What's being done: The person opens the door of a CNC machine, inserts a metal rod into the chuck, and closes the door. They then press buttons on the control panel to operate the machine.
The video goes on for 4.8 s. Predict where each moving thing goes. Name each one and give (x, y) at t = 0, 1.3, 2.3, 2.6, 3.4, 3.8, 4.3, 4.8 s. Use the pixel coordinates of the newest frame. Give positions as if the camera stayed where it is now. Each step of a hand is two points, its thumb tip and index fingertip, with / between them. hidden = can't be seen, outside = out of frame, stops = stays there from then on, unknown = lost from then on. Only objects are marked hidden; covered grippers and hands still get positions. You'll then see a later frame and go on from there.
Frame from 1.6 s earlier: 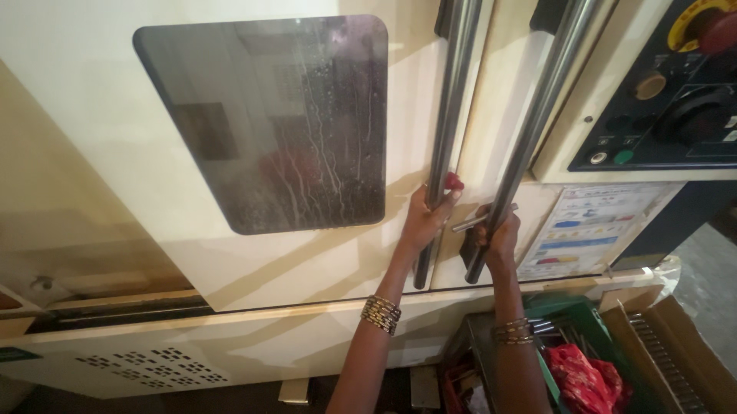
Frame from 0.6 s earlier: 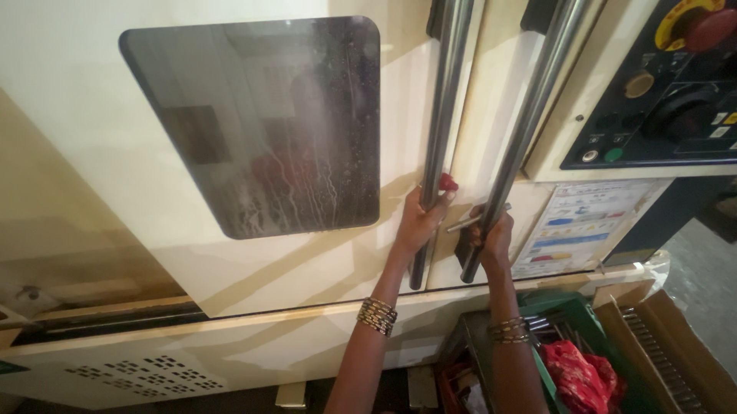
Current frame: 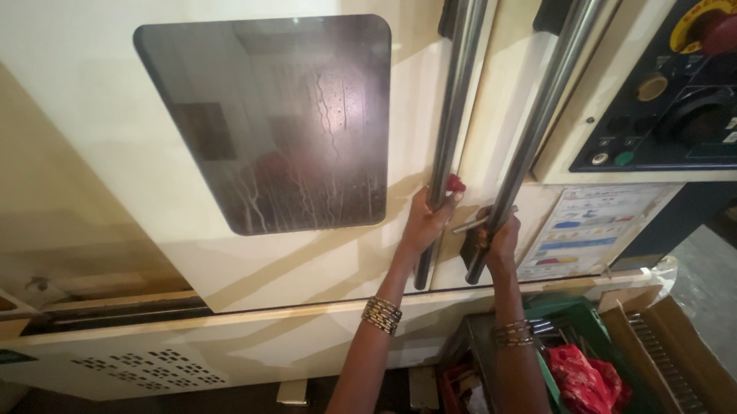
sliding machine door with window: (288, 144) (282, 145) (61, 165) (17, 172) outside outside outside outside
steel rod: (481, 220) (490, 224) (393, 226) (343, 190) (337, 147) (348, 155) (316, 149) (313, 148)
left hand: (462, 196)/(459, 183) (444, 192)/(443, 192) (246, 202)/(250, 206) (205, 208)/(208, 212) (181, 211)/(182, 215) (174, 215)/(177, 217) (170, 207)/(175, 211) (171, 204)/(175, 211)
right hand: (513, 203)/(483, 216) (516, 207)/(488, 219) (400, 226)/(392, 233) (342, 180)/(337, 182) (343, 134)/(328, 144) (329, 142)/(333, 143) (316, 152)/(321, 142) (314, 161)/(320, 142)

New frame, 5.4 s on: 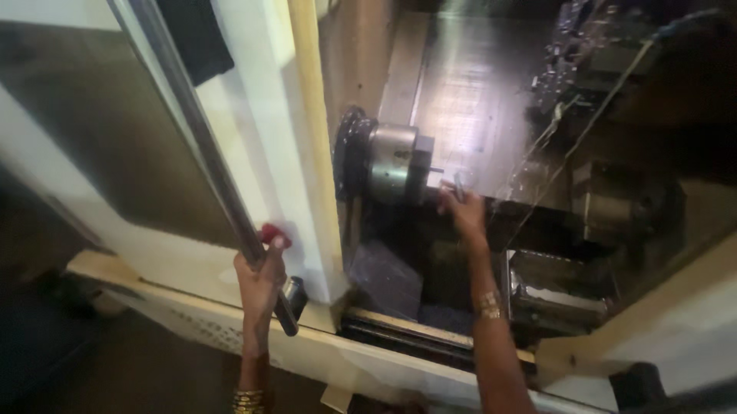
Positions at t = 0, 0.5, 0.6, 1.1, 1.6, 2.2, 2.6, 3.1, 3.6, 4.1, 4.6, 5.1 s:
sliding machine door with window: (121, 155) (203, 197) (239, 214) (277, 223) (338, 190) (476, 218) (494, 234) (459, 239) stops
steel rod: (458, 189) (546, 355) outside outside outside outside outside outside outside outside (493, 412) outside
left hand: (282, 235)/(284, 239) (281, 240)/(290, 243) (283, 237)/(293, 247) (320, 247)/(323, 248) (468, 304)/(462, 303) (623, 350)/(608, 344) (623, 369)/(605, 347) outside/(505, 395) outside/(484, 399) outside/(483, 398) outside/(471, 391) outside/(444, 363)
right hand: (447, 192)/(443, 186) (546, 348)/(540, 336) (685, 388)/(690, 382) outside outside outside outside outside/(522, 411) outside/(499, 408) outside/(498, 413) outside/(505, 400) outside/(499, 408)

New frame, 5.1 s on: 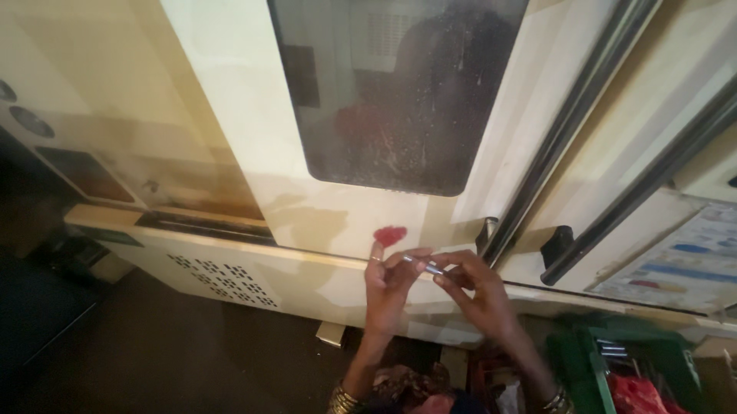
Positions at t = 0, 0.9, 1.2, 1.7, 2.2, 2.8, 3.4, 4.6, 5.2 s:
steel rod: (426, 266) (427, 275) (425, 275) (428, 274) (426, 275) (430, 262) (430, 268) (463, 241) (472, 263)
left hand: (417, 260)/(395, 228) (414, 257)/(392, 226) (414, 257)/(389, 225) (407, 256)/(372, 222) (411, 256)/(392, 222) (432, 276)/(393, 231) (433, 284)/(399, 236) (418, 270)/(394, 237) (403, 267)/(383, 237)
right hand: (440, 281)/(439, 262) (431, 292)/(436, 285) (429, 292)/(436, 288) (420, 293)/(438, 277) (429, 275)/(432, 257) (440, 259)/(434, 248) (439, 266)/(434, 257) (460, 248)/(457, 235) (470, 261)/(461, 252)

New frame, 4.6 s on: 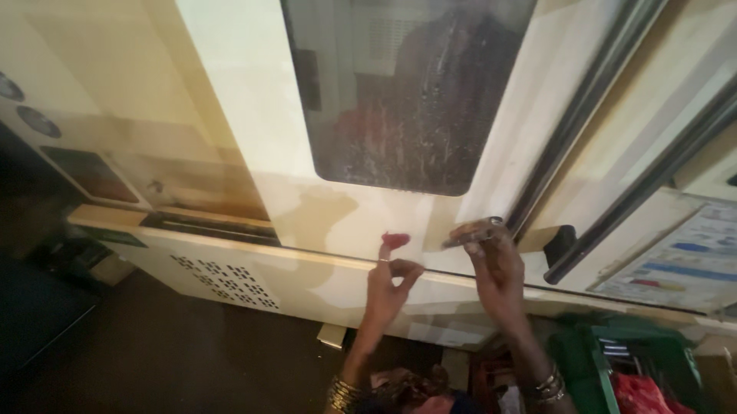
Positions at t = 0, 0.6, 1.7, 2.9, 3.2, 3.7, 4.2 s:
steel rod: (470, 238) (479, 261) (449, 267) (448, 296) (484, 318) outside outside
left hand: (423, 269)/(399, 236) (409, 266)/(388, 236) (436, 281)/(405, 236) (435, 282)/(395, 238) (456, 250)/(422, 211) (561, 209)/(530, 172) (557, 186)/(543, 192)
right hand: (467, 246)/(464, 232) (476, 258)/(467, 249) (451, 275)/(449, 260) (450, 299)/(442, 289) (491, 332)/(488, 317) outside outside

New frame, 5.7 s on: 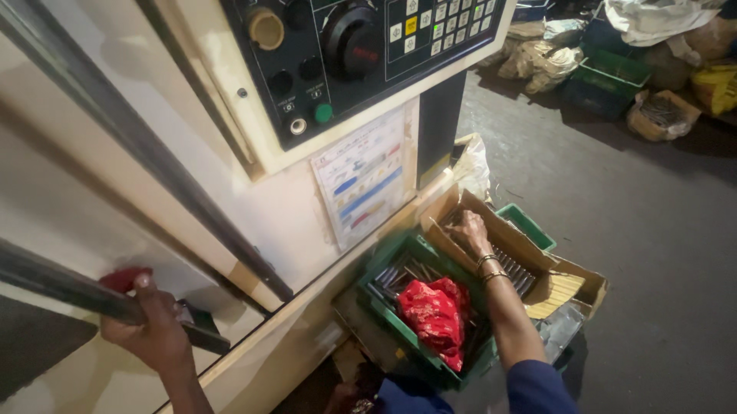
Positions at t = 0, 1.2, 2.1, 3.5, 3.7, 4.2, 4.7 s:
steel rod: hidden hidden hidden (385, 236) (355, 275) (214, 326) (128, 302)
left hand: (146, 274)/(146, 279) (159, 275)/(161, 275) (157, 281)/(160, 281) (176, 284)/(182, 283) (180, 286)/(184, 280) (239, 351)/(206, 306) (146, 271)/(134, 243)
right hand: (442, 223)/(459, 211) (424, 301)/(431, 291) (408, 307)/(404, 301) (385, 264)/(378, 247) (369, 286)/(362, 269) (211, 342)/(209, 330) (146, 253)/(167, 210)

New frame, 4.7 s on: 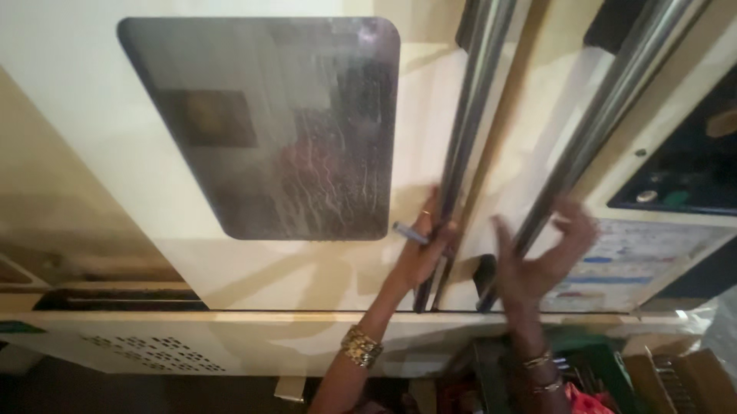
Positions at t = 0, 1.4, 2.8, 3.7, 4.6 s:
left hand: (450, 225)/(439, 199) (428, 220)/(461, 221) (423, 221)/(458, 232) (423, 222)/(460, 236) (425, 226)/(455, 245)
right hand: (494, 219)/(544, 202) (526, 193)/(535, 202) (529, 197)/(536, 203) stops

